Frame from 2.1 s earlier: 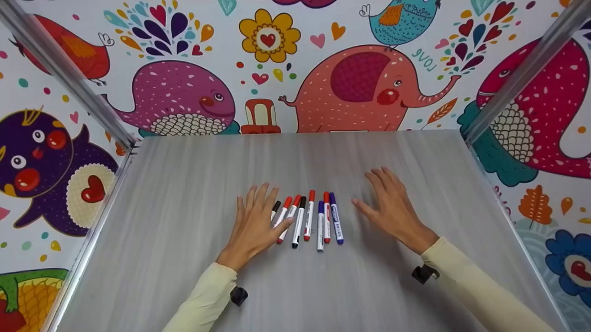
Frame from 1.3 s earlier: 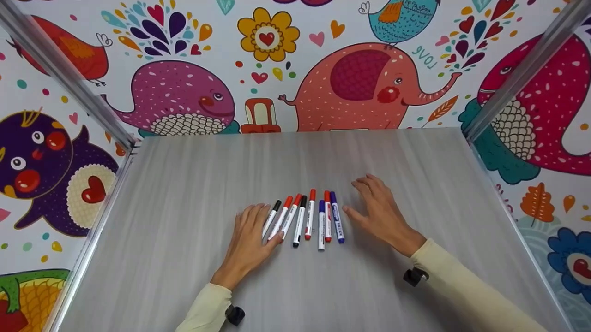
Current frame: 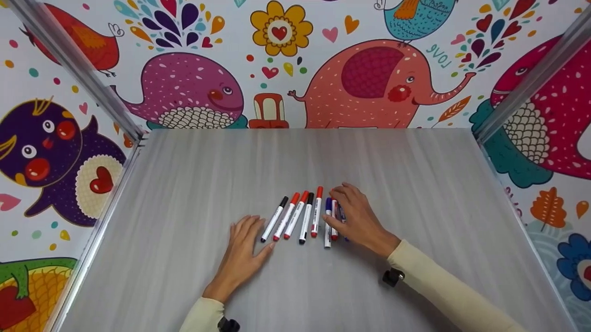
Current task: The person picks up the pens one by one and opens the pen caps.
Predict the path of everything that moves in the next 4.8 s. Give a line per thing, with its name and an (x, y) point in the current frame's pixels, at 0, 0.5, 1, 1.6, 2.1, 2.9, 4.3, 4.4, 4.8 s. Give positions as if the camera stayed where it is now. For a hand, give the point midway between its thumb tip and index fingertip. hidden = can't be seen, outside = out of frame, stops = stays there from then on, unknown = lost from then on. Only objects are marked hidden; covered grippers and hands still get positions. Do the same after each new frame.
white marker with black tip: (272, 222) (272, 222) (272, 222) (272, 222) (272, 222) (272, 222) (292, 223) (295, 225) (301, 233)
black marker cap: (284, 201) (284, 201) (284, 201) (284, 201) (284, 201) (284, 201) (295, 195) (296, 196) (300, 199)
left hand: (269, 236) (267, 237) (265, 236) (266, 238) (265, 239) (267, 241) (289, 240) (292, 240) (298, 241)
right hand: (326, 209) (315, 210) (304, 208) (295, 208) (288, 209) (283, 209) (293, 204) stops

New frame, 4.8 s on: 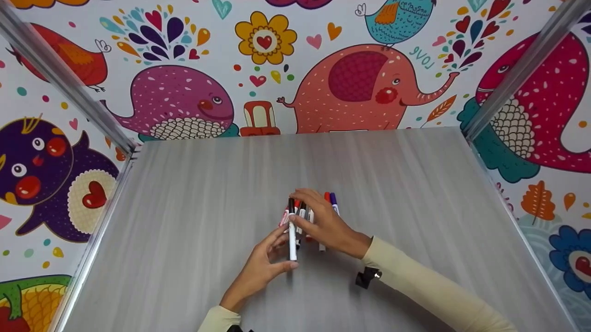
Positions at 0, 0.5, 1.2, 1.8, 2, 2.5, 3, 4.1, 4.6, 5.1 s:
white marker with black tip: (293, 238) (291, 241) (304, 232) (312, 232) (314, 231) (317, 231) (317, 232) stops
black marker cap: (292, 205) (298, 212) (321, 214) (336, 221) (339, 222) (339, 229) (339, 229) hidden hidden hidden
left hand: (292, 246) (293, 243) (307, 237) (318, 237) (320, 236) (325, 237) (327, 239) stops
right hand: (288, 211) (293, 217) (313, 218) (327, 225) (329, 228) (329, 236) (327, 238) (325, 239) (326, 241) (326, 244)

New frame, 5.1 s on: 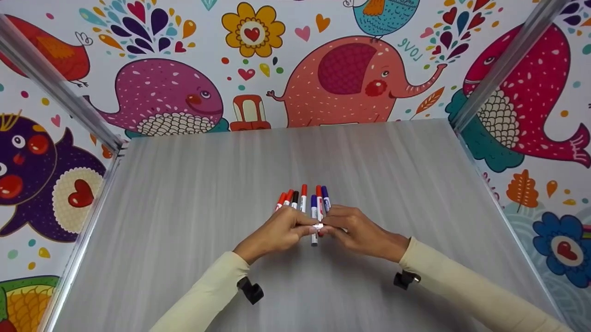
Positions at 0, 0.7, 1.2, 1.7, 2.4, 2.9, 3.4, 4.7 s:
white marker with black tip: (312, 227) (314, 227) (316, 226) (309, 223) (262, 204) (251, 203) stops
left hand: (321, 233) (324, 233) (325, 231) (303, 224) (268, 210) (255, 211) (253, 210) (254, 206)
right hand: (318, 236) (320, 235) (323, 234) (339, 227) (356, 211) (360, 207) (360, 203) (360, 199)

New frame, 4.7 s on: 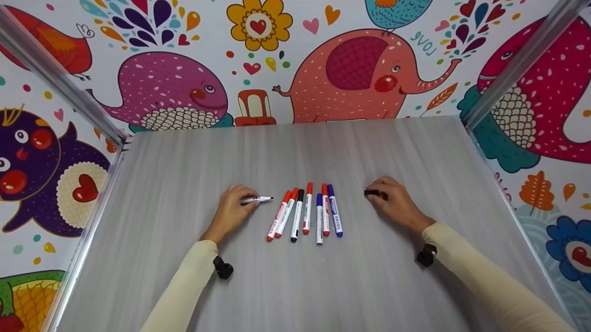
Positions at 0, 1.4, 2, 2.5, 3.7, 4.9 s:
left hand: (259, 204) (259, 203) (255, 199) (258, 213) (261, 240) (271, 237)
right hand: (367, 198) (366, 198) (368, 193) (358, 193) (315, 200) (292, 202)

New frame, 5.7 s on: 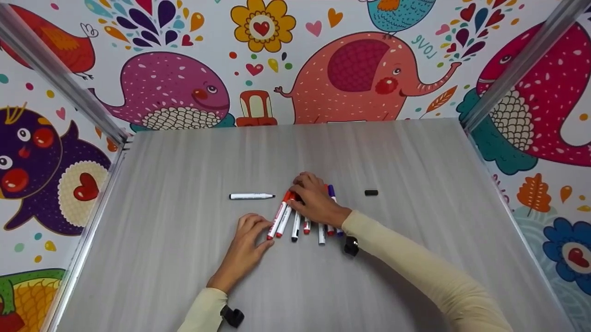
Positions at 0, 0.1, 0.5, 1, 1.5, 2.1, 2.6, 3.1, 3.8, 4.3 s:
white marker with red tip: (277, 219) (277, 220) (277, 216) (287, 222) (300, 228) (305, 228) (303, 227) (305, 227) (307, 228) (311, 229)
red marker cap: (287, 196) (287, 196) (287, 191) (296, 191) (307, 197) (320, 204) (324, 212) (329, 217) (330, 224) (329, 228)
left hand: (273, 238) (273, 237) (272, 234) (284, 233) (299, 234) (308, 232) (309, 232) (314, 232) (317, 235) (320, 239)
right hand: (287, 200) (287, 200) (287, 198) (293, 197) (304, 202) (317, 208) (318, 216) (322, 222) (320, 233) (318, 238)

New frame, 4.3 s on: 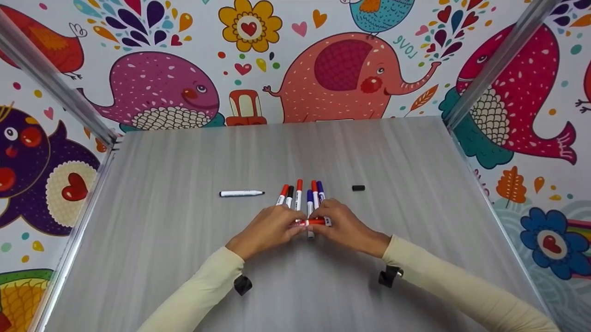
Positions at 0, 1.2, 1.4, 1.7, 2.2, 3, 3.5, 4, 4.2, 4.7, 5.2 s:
white marker with red tip: (299, 222) (304, 222) (305, 222) (305, 220) (265, 213) (250, 215) (242, 213) (245, 211) stops
red marker cap: (317, 221) (315, 221) (316, 222) (332, 212) (357, 194) (349, 205) (352, 205) (359, 201) stops
left hand: (308, 232) (310, 231) (310, 232) (303, 225) (272, 219) (256, 222) (247, 218) (248, 216) (249, 214) stops
right hand: (306, 231) (310, 230) (310, 231) (322, 220) (350, 201) (345, 212) (349, 212) (356, 207) stops

